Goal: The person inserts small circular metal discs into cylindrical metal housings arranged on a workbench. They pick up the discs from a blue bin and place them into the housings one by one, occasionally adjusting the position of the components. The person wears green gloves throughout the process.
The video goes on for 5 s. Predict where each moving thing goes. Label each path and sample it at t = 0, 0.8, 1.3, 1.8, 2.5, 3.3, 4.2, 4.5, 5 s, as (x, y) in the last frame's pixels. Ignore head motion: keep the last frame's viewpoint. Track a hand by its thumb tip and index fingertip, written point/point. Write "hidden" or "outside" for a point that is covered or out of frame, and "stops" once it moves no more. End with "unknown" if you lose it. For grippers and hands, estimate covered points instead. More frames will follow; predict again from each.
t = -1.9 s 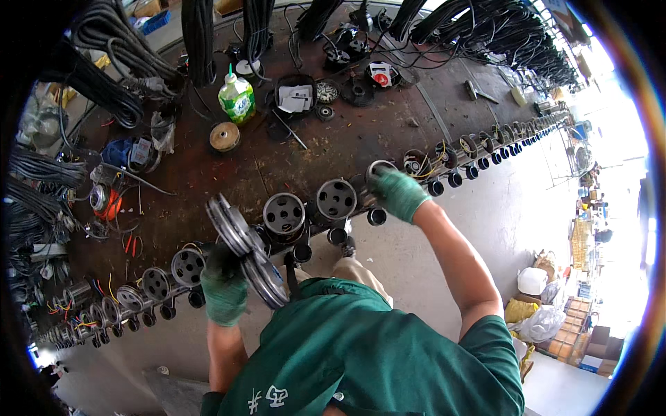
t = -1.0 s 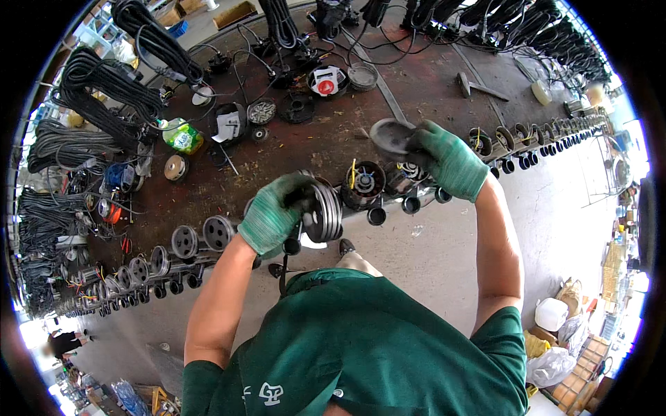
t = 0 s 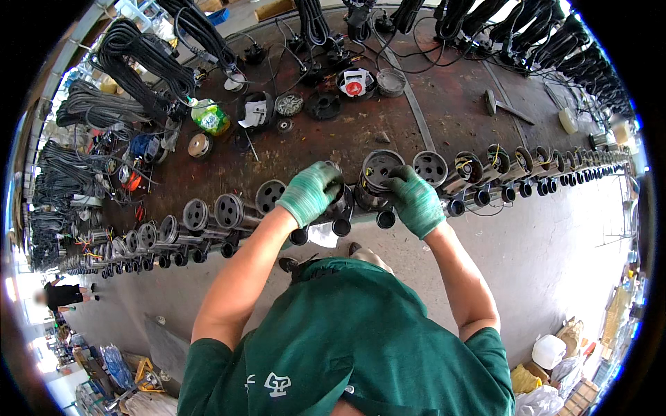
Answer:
left hand: (338, 189)/(338, 178) (332, 209)/(346, 193) (295, 304)/(293, 290) (311, 349)/(305, 342) (320, 339)/(323, 339) (313, 328)/(310, 328) (316, 329)/(315, 327) (320, 328)/(320, 327) (311, 339)/(310, 341)
right hand: (392, 199)/(387, 184) (388, 206)/(382, 186) (340, 253)/(332, 248) (281, 310)/(275, 308) (313, 311)/(313, 314) (322, 317)/(322, 317) (314, 325)/(316, 325) (317, 329)/(318, 329) (302, 318)/(300, 319)

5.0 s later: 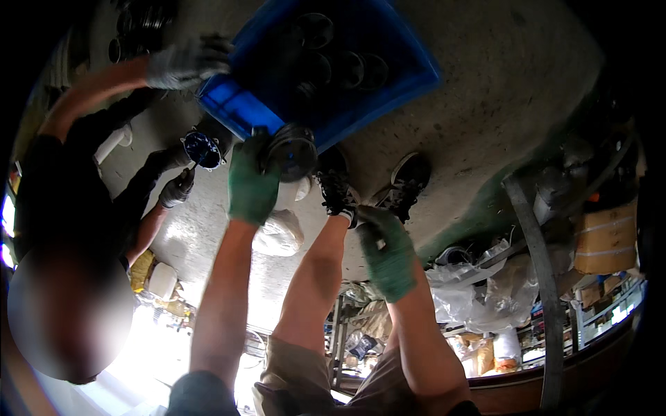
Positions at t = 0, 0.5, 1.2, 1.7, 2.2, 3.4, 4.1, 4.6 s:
perforated metal disc: hidden hidden (343, 206) (353, 210) (361, 245) hidden outside outside
perforated metal disc: hidden (366, 189) (357, 186) (360, 181) (365, 195) hidden outside outside
perforated metal disc: (291, 152) (345, 209) (302, 226) (303, 229) (307, 272) hidden outside outside
left hand: (277, 157)/(271, 138) (329, 204)/(339, 194) (339, 209)/(326, 185) (332, 209)/(322, 188) (321, 211)/(313, 193) outside outside outside
right hand: (364, 227)/(363, 207) (326, 90)/(317, 82) (374, 28)/(369, 9) (368, 52)/(375, 39) (357, 49)/(359, 36) outside outside outside

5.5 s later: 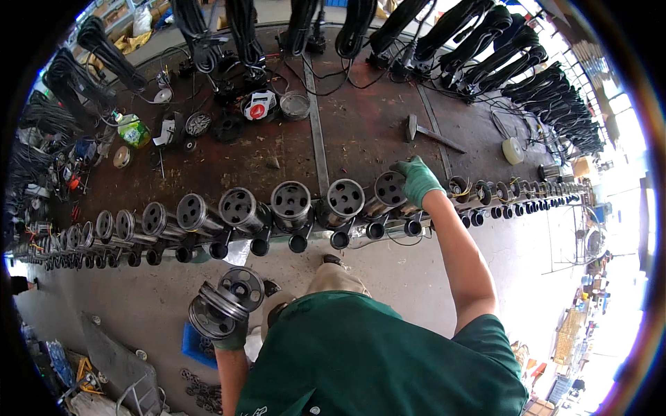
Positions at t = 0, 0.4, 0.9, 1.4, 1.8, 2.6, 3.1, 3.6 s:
perforated metal disc: hidden (419, 160) (431, 189) stops
perforated metal disc: (223, 301) (265, 294) (340, 263) (415, 242) (461, 185) (479, 184) stops
perforated metal disc: (241, 289) (283, 281) (347, 253) (392, 252) (392, 247) (498, 212) (495, 192) (502, 191)
perforated metal disc: (211, 316) (250, 313) (312, 280) (366, 256) (366, 263) (462, 231) (480, 190) (477, 194)
left hand: (237, 299)/(226, 287) (276, 295)/(270, 284) (334, 264)/(323, 247) (397, 257)/(385, 234) (389, 262)/(376, 244) (470, 235)/(467, 211) (472, 183)/(476, 171) (474, 182)/(474, 172)
right hand: (404, 182)/(394, 168) (418, 173)/(406, 155) (439, 209)/(427, 191) (439, 264)/(427, 259) (469, 207)/(464, 198) (512, 212)/(499, 203) (500, 207)/(499, 200) (507, 206)/(505, 193)

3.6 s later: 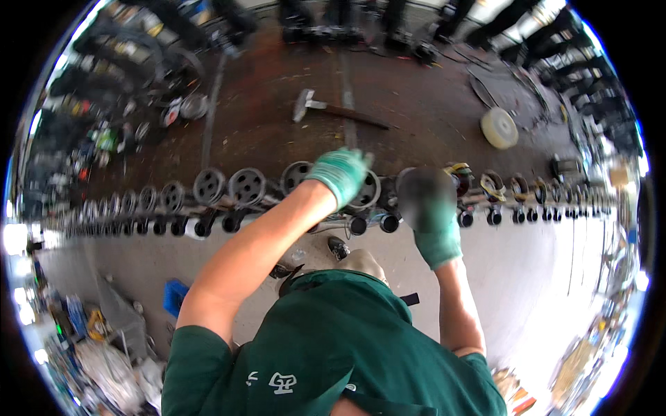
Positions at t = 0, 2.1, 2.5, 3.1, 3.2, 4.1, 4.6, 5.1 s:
left hand: (354, 172)/(365, 156) (184, 307)/(185, 308) (186, 307)/(186, 307) (177, 298)/(173, 295) (179, 295)/(176, 293) (195, 304)/(194, 303) (176, 308)/(185, 303) (159, 313)/(164, 295)
right hand: (423, 213)/(417, 193) (171, 287)/(171, 286) (184, 289)/(186, 288) (176, 288)/(174, 292) (175, 285)/(175, 285) (175, 284)/(175, 283) stops

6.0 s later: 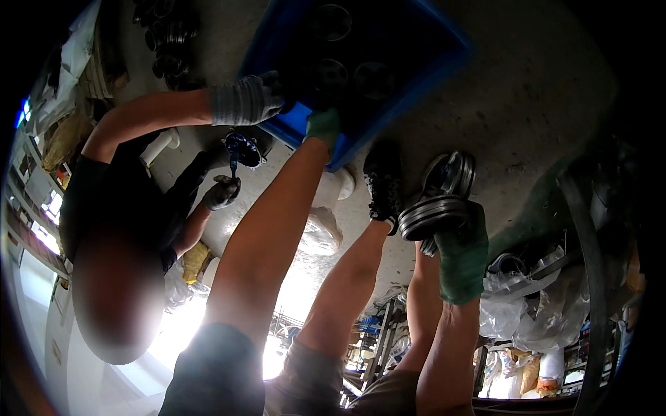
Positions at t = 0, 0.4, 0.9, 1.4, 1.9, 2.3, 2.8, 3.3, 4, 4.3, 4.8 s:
perforated metal disc: (450, 177) (453, 174) (444, 176) (447, 169) (439, 172) (437, 167) (467, 176) outside outside outside (350, 412)
perforated metal disc: (434, 216) (436, 215) (420, 219) (421, 215) (410, 215) (407, 213) (423, 247) outside outside outside (343, 413)
perforated metal disc: hidden hidden hidden (326, 141) (333, 86) (329, 77) (327, 96) (302, 406) outside (312, 403) (299, 395)
perforated metal disc: hidden hidden hidden hidden hidden hidden (302, 82) (291, 413) outside outside (301, 409)
perforated metal disc: hidden hidden hidden hidden hidden hidden hidden hidden outside outside (295, 411)
left hand: (340, 118)/(341, 110) (346, 126)/(347, 109) (335, 90)/(337, 73) (319, 129)/(313, 113) (324, 86)/(314, 95) (318, 73)/(298, 78) (314, 100)/(309, 97) outside/(292, 399) outside outside/(336, 410) (307, 404)/(316, 398)
right hand: (440, 225)/(447, 207) (441, 223)/(450, 205) (429, 223)/(438, 202) (433, 221)/(441, 196) (426, 221)/(436, 196) (423, 220)/(433, 194) (431, 237)/(450, 209) outside outside outside (346, 407)/(350, 407)

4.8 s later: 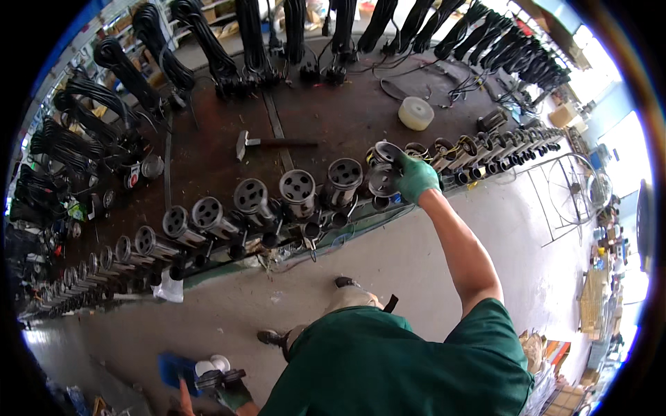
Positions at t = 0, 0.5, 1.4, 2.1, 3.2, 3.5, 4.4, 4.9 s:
perforated metal disc: (383, 181) (387, 189) (418, 153) stops
perforated metal disc: (231, 376) (273, 359) (307, 332) hidden (501, 135) (491, 144) (501, 139) (501, 139)
perforated metal disc: (209, 379) (246, 358) (277, 333) hidden hidden (489, 149) (479, 140) (482, 141)
perforated metal disc: (208, 385) (246, 366) (281, 343) hidden hidden (485, 149) (464, 138) (459, 147)
left hand: (218, 370)/(219, 360) (250, 362)/(250, 350) (289, 342)/(287, 331) (424, 236)/(416, 223) (482, 158)/(476, 146) (486, 149)/(479, 138) (471, 153)/(471, 147) (465, 163)/(465, 153)
right hand: (394, 177)/(397, 160) (396, 186)/(394, 171) (425, 151)/(424, 143) (451, 156)/(441, 147) (507, 145)/(509, 140) (500, 155)/(499, 149) (484, 154)/(483, 149) (486, 159)/(482, 151)

